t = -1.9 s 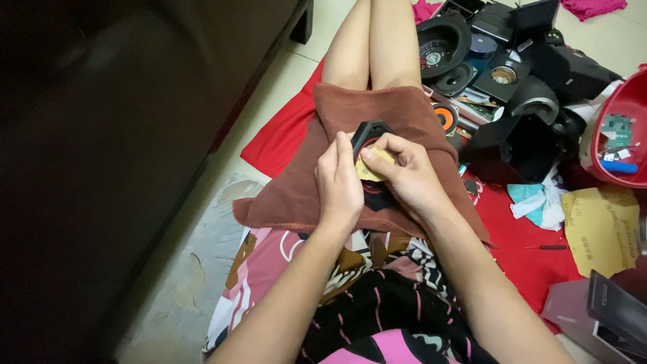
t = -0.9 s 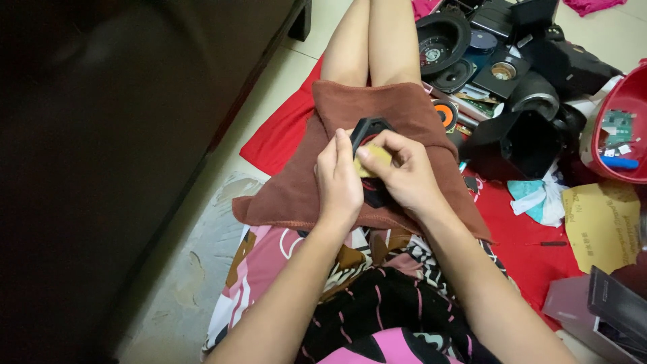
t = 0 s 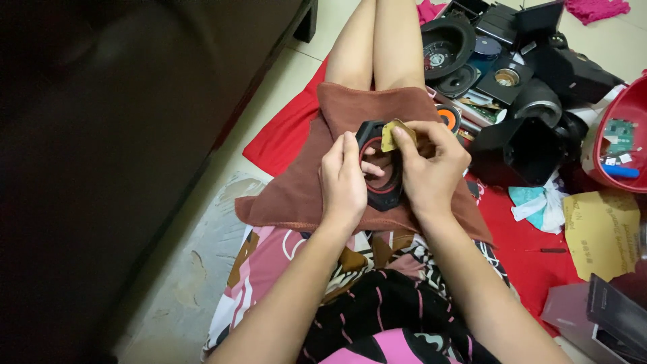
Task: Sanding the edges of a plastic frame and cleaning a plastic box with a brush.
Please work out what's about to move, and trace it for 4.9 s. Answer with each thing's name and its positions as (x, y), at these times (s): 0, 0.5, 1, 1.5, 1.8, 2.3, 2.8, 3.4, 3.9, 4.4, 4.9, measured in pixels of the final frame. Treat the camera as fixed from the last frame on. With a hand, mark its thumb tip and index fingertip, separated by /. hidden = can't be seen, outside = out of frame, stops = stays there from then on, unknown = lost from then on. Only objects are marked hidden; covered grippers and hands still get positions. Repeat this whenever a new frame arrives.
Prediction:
black plastic frame with red ring: (380, 166) (380, 166) (382, 168) (381, 168) (384, 166) (386, 165) (388, 165) (389, 164) (388, 155) (382, 163) (388, 160)
small piece of sandpaper: (396, 135) (384, 141) (370, 141) (381, 115) (404, 150) (386, 146) (387, 147) (381, 186) (371, 162) (386, 169) (384, 169)
left hand: (347, 137)/(372, 137) (349, 138)/(371, 136) (349, 139)/(371, 142) (352, 138)/(377, 139) (348, 138)/(372, 139) (354, 138)/(376, 143) (358, 138)/(378, 142) (358, 137)/(370, 137) (356, 136)/(375, 143) (374, 135)/(377, 140) (369, 135)/(378, 140)
right hand: (396, 132)/(402, 126) (383, 138)/(393, 126) (376, 132)/(386, 127) (387, 109)/(394, 107) (409, 147)/(417, 146) (389, 142)/(398, 138) (391, 144)/(398, 142) (389, 188)/(396, 185) (372, 163)/(375, 168) (395, 161)/(401, 160) (390, 164)/(389, 163)

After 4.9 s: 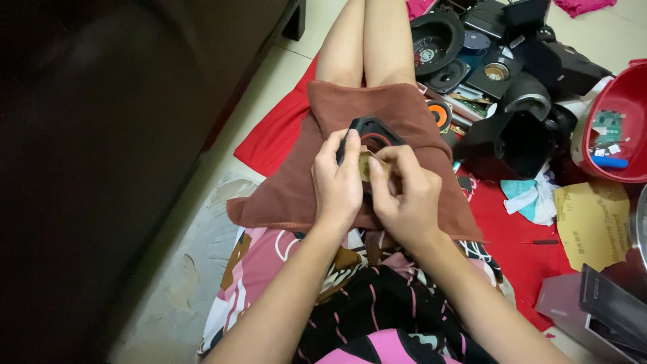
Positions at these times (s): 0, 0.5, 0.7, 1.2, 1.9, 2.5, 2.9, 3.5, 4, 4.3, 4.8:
black plastic frame with red ring: (374, 157) (368, 160) (365, 160) (358, 161) (365, 153) (378, 154) (377, 154) (370, 147) (341, 129) (340, 129) (407, 152)
small piece of sandpaper: (370, 166) (390, 161) (392, 140) (378, 128) (382, 128) (369, 130) (374, 124) (378, 133) (390, 148) (400, 145) (383, 162)
left hand: (354, 131)/(363, 137) (343, 133)/(357, 136) (343, 132)/(355, 136) (335, 131)/(346, 132) (338, 125)/(351, 137) (351, 130)/(361, 134) (351, 131)/(362, 134) (331, 134)/(345, 134) (302, 132)/(315, 133) (290, 136)/(311, 141) (363, 131)/(374, 126)
right hand: (375, 161)/(375, 159) (387, 165)/(395, 159) (397, 142)/(403, 135) (378, 127)/(392, 126) (386, 121)/(398, 132) (370, 124)/(385, 127) (379, 118)/(391, 126) (384, 124)/(395, 136) (400, 141)/(400, 147) (414, 151)/(405, 142) (424, 150)/(425, 126)

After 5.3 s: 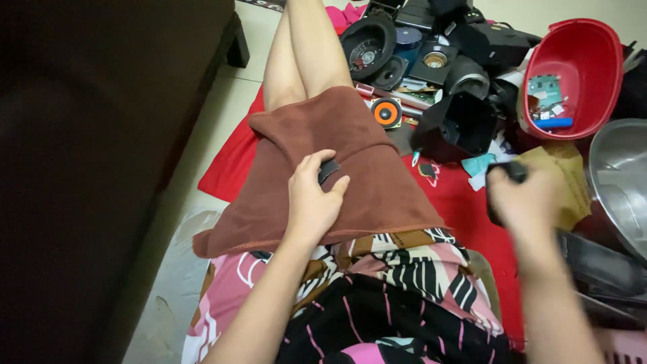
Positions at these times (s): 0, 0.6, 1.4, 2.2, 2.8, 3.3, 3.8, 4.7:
black plastic frame with red ring: (503, 190) hidden hidden (472, 209) stops
small piece of sandpaper: (328, 171) (325, 162) (319, 162) (283, 148) (339, 155) (451, 134) (446, 155) hidden
black plastic box: (456, 128) (456, 128) (453, 128) (306, 123) (210, 121) (215, 141) (230, 138) (315, 100)
teal and white toothbrush: hidden hidden hidden (420, 122) (420, 122) (420, 122) (420, 122) (434, 116)
left hand: (342, 183)/(334, 156) (318, 173)/(330, 155) (307, 156)/(311, 155) (270, 139)/(273, 130) (338, 166)/(333, 146) (225, 159)/(196, 170) (236, 153)/(210, 145) (346, 148)/(342, 147)
right hand: (501, 173)/(508, 180) (389, 114)/(407, 97) (455, 133)/(429, 139) (343, 148)/(338, 176) (347, 148)/(346, 163) (452, 142)/(455, 144) (457, 160)/(452, 153) (446, 129)/(450, 135)

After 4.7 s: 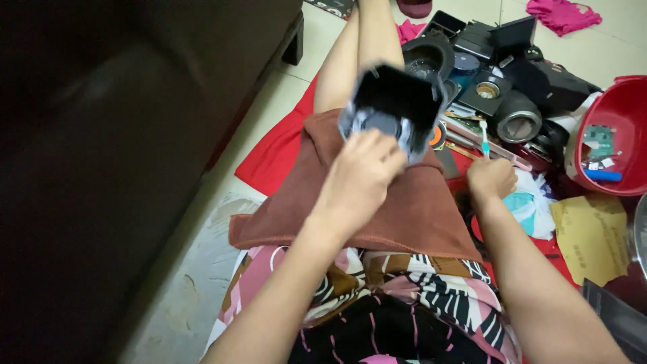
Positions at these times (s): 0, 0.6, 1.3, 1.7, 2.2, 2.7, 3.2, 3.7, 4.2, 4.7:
black plastic box: (392, 113) (376, 124) (514, 118) (558, 217) (527, 222) (523, 205) (338, 111) (340, 99) stops
teal and white toothbrush: (485, 148) (508, 137) outside outside outside outside (462, 145) (351, 133) (343, 139) (349, 134)
left hand: (406, 164)/(401, 163) (372, 145)/(315, 108) (472, 116)/(464, 102) (507, 209)/(505, 199) (481, 216)/(479, 206) (478, 200)/(478, 190) (306, 111)/(301, 87) (328, 145)/(298, 112) (327, 142)/(301, 115) (330, 143)/(306, 115)
right hand: (486, 161)/(488, 168) (499, 163)/(488, 170) (621, 274)/(620, 270) outside outside outside (420, 205)/(423, 167) (360, 169)/(361, 141) (364, 176)/(360, 148) (368, 173)/(371, 146)

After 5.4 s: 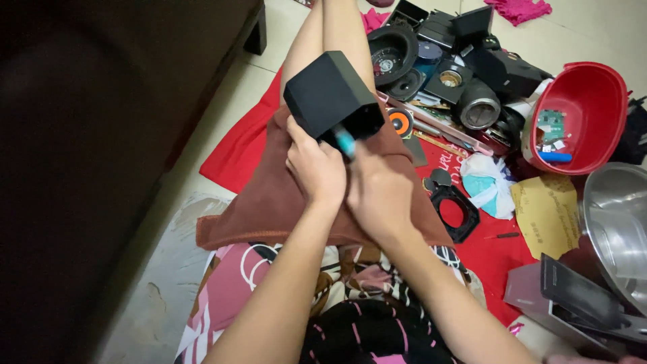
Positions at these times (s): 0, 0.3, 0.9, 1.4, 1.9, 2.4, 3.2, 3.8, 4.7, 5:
teal and white toothbrush: (346, 143) (350, 133) (338, 134) (362, 128) (342, 136) (359, 128) (364, 128) (360, 125) (378, 133) (377, 131)
right hand: (354, 170)/(353, 146) (354, 163)/(352, 136) (361, 150)/(359, 123) (367, 152)/(363, 122) (359, 159)/(349, 130) (368, 158)/(360, 123) (367, 148)/(366, 133) (370, 147)/(366, 131) (385, 152)/(384, 133) (390, 158)/(385, 130)

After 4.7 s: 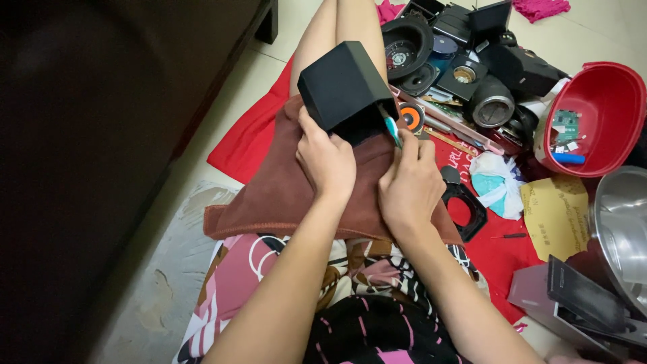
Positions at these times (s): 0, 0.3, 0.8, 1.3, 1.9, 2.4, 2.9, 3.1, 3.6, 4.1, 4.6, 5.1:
teal and white toothbrush: (392, 129) (392, 127) (394, 121) (397, 125) (400, 127) (365, 140) (359, 152) (359, 152) (359, 183) (359, 177) (361, 178) (360, 170)
left hand: (329, 137)/(305, 107) (329, 138)/(304, 107) (329, 138)/(304, 108) (329, 138)/(304, 108) (327, 140)/(303, 106) (325, 135)/(308, 79) (350, 122)/(310, 80) (349, 108)/(310, 82) (335, 98)/(312, 86) stops
right hand: (399, 149)/(398, 130) (403, 155)/(401, 126) (407, 163)/(402, 118) (409, 167)/(404, 127) (414, 170)/(408, 130) (379, 170)/(374, 146) (370, 168)/(367, 157) (369, 170)/(367, 158) (347, 177)/(338, 144) (346, 174)/(337, 141) (348, 170)/(334, 135) (351, 167)/(339, 133)

